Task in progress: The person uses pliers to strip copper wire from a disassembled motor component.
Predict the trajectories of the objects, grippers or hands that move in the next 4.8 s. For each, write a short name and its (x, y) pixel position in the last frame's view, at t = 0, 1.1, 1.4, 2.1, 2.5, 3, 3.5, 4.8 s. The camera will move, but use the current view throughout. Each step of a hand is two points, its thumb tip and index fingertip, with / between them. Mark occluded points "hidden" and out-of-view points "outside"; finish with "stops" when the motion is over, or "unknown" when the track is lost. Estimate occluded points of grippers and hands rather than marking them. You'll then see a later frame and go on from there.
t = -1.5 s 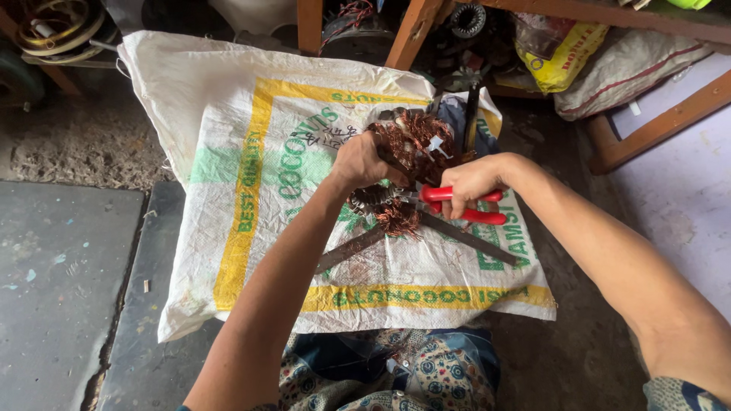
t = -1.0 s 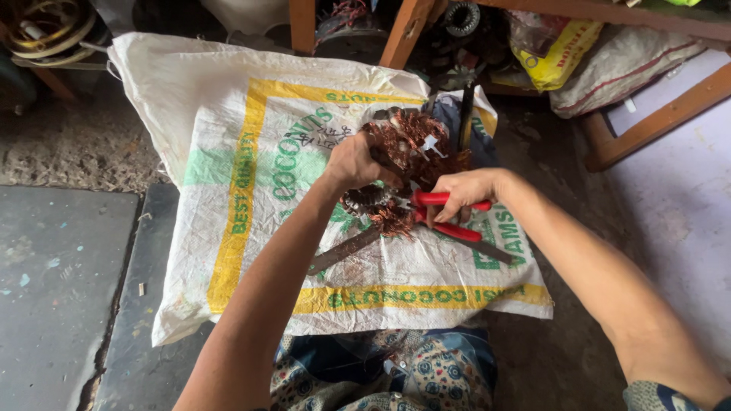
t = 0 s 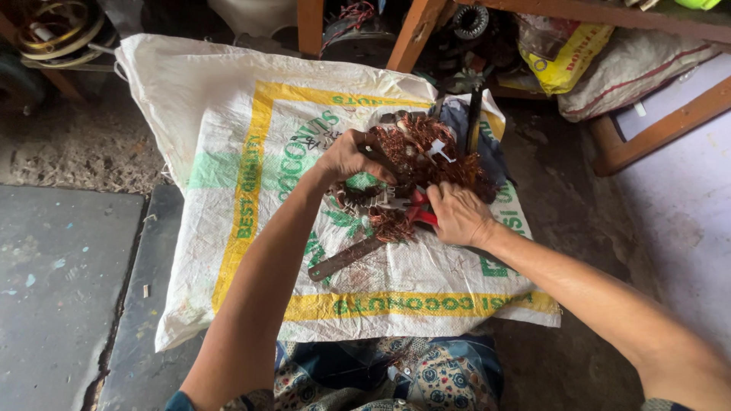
red-handled pliers: (424, 209) (454, 221) (455, 240) (434, 208) (433, 207) (403, 211) (497, 265) (430, 215)
left hand: (389, 180)/(387, 164) (384, 166)/(365, 165) (391, 176)/(375, 163) (398, 182)/(384, 161) (399, 182)/(387, 165) (413, 180)/(386, 168) (404, 158)/(381, 158) (400, 158)/(371, 160)
right hand: (440, 215)/(440, 198) (479, 238)/(469, 223) (490, 262)/(457, 262) (464, 225)/(454, 221) (457, 226)/(440, 221) (433, 228)/(418, 222) (506, 292)/(495, 280) (458, 243)/(446, 236)

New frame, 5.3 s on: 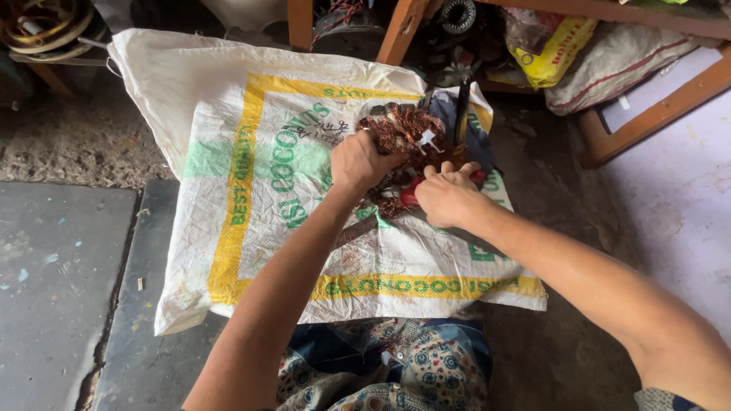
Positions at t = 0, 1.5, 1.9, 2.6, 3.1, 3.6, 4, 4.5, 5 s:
red-handled pliers: (416, 193) (416, 203) (413, 194) (414, 197) (408, 208) (451, 197) (446, 186) (430, 198) (438, 221)
ring-shaped motor stator: (380, 175) (357, 174) (355, 175) (348, 174) (347, 177) (354, 174) (348, 175) (356, 176) (378, 145)
left hand: (407, 159)/(374, 157) (369, 156)/(358, 152) (370, 161)/(359, 148) (363, 161)/(356, 144) (355, 141)/(356, 143) (353, 135)/(352, 141) (343, 139)/(345, 143) (369, 140)/(358, 143) (409, 115)/(388, 109)
right hand: (450, 214)/(443, 210) (447, 221)/(434, 213) (447, 203)/(430, 204) (415, 211)/(415, 211) (437, 214)/(422, 200) (478, 218)/(474, 197) (476, 207)/(475, 203) (456, 205)/(455, 207) (461, 233)/(463, 237)

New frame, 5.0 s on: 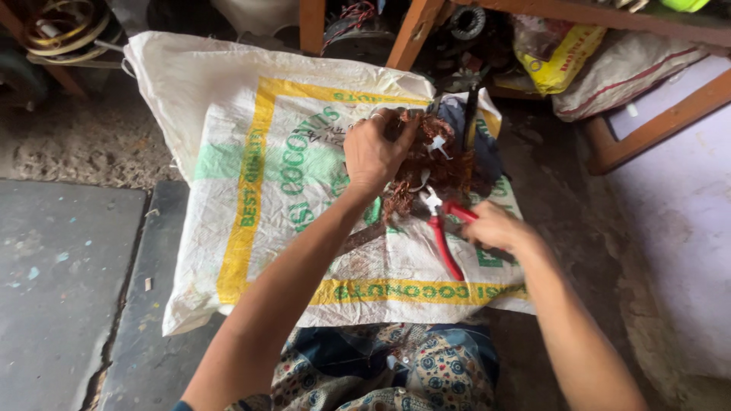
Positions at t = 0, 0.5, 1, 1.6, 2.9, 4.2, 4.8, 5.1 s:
red-handled pliers: (445, 224) (447, 203) (444, 186) (424, 193) (407, 201) (420, 210) (423, 212) (409, 209)
ring-shaped motor stator: (386, 148) (367, 165) (360, 177) (373, 175) (372, 172) (363, 176) stops
left hand: (417, 118)/(397, 113) (374, 135)/(354, 124) (364, 146)/(364, 145) (388, 147)/(381, 141) (390, 150)/(383, 146) (370, 145)/(374, 145) (385, 152)/(386, 148) (387, 154)/(384, 148)
right hand: (469, 237)/(470, 240) (470, 223)/(468, 218) (452, 231)/(445, 211) (456, 201)/(452, 200) (435, 216)/(429, 193) (448, 226)/(434, 214) (441, 216)/(440, 216) (426, 204)/(427, 200)

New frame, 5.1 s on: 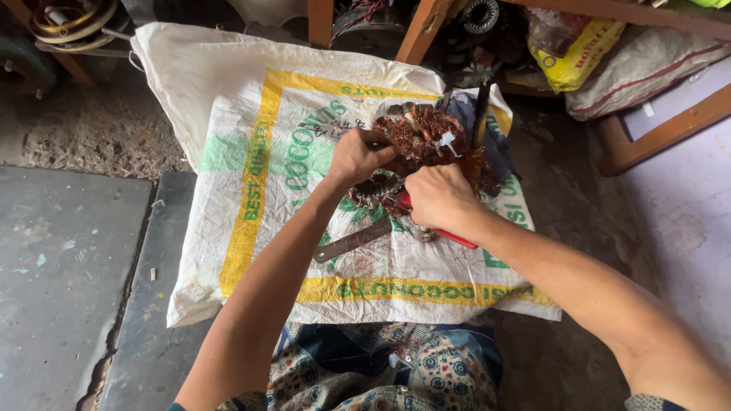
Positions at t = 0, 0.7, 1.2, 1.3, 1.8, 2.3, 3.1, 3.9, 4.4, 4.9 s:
red-handled pliers: (416, 208) (432, 220) (462, 175) (470, 177) (443, 184) (428, 201) (419, 198) (422, 206) stops
ring-shaped motor stator: (372, 176) (378, 177) (374, 171) (374, 172) (373, 172) (377, 175) (388, 176) (394, 176) (376, 174) (378, 176)
left hand: (394, 151)/(391, 144) (394, 148)/(394, 146) (385, 139)/(384, 139) (383, 140)/(380, 141) (386, 140)/(383, 143) (399, 141)/(383, 140) (417, 147)/(389, 143) (419, 153)/(395, 155) (403, 145)/(403, 146) (398, 154)/(395, 151)
right hand: (434, 204)/(434, 199) (441, 242)/(446, 233) (470, 201)/(475, 199) (480, 204)/(483, 195) (443, 214)/(426, 197) (463, 219)/(447, 213) (446, 211)/(452, 210) (460, 220)/(449, 217) (433, 219)/(436, 212) (453, 226)/(448, 216)

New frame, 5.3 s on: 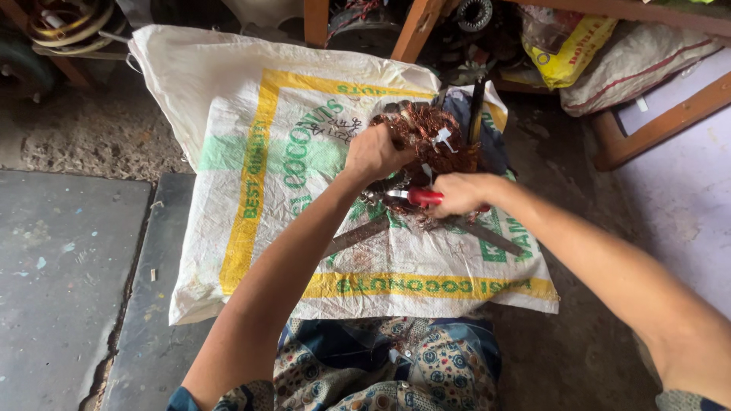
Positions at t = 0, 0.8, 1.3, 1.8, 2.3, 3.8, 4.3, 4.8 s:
red-handled pliers: (423, 198) (413, 194) (418, 204) (414, 205) (406, 211) (402, 198) (413, 207) (410, 204)
ring-shaped motor stator: (384, 174) (393, 173) (389, 175) (373, 163) (364, 173) (380, 172) (373, 168) (366, 162)
left hand: (411, 153)/(393, 155) (420, 152)/(398, 156) (419, 153)/(402, 158) (396, 138)/(399, 137) (388, 148)/(386, 149) (414, 151)/(387, 143) (402, 140)/(394, 149) (391, 131)/(386, 135)
right hand: (435, 218)/(448, 215) (427, 217)/(443, 201) (448, 217)/(443, 215) (438, 220)/(438, 204) (429, 222)/(428, 200) (415, 226)/(427, 210) (414, 223)/(427, 211) (408, 224)/(422, 213)

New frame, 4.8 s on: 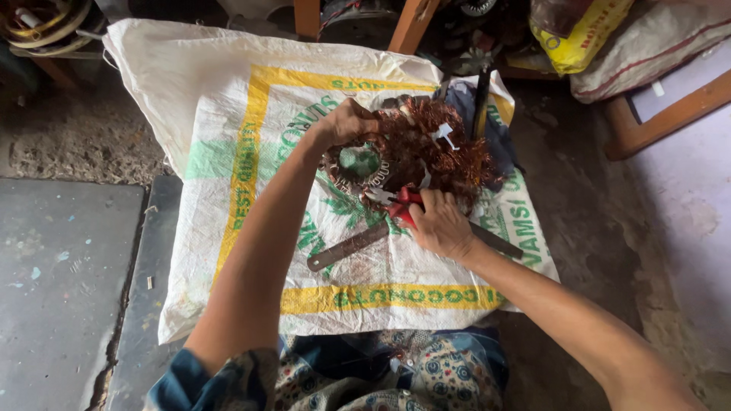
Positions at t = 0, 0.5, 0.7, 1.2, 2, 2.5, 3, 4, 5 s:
red-handled pliers: (404, 205) (405, 200) (402, 195) (392, 189) (404, 200) (408, 209) (447, 128) (418, 220) (415, 234)
ring-shaped motor stator: (359, 162) (368, 173) (367, 173) (370, 172) (363, 168) (350, 165) (350, 169) (355, 177) (369, 171)
left hand: (384, 130)/(379, 134) (403, 149)/(374, 137) (403, 151)/(374, 138) (408, 151)/(379, 138) (390, 139)/(381, 147) (360, 130)/(362, 130) (352, 134)/(348, 136) (336, 141)/(349, 136) (365, 146)/(371, 139)
right hand: (403, 226)/(417, 215) (435, 213)/(435, 212) (428, 205)/(431, 201) (397, 210)/(411, 200) (429, 205)/(414, 195) (414, 209)/(420, 204) (455, 152)/(457, 136) (427, 241)/(424, 242) (384, 174)/(389, 160)

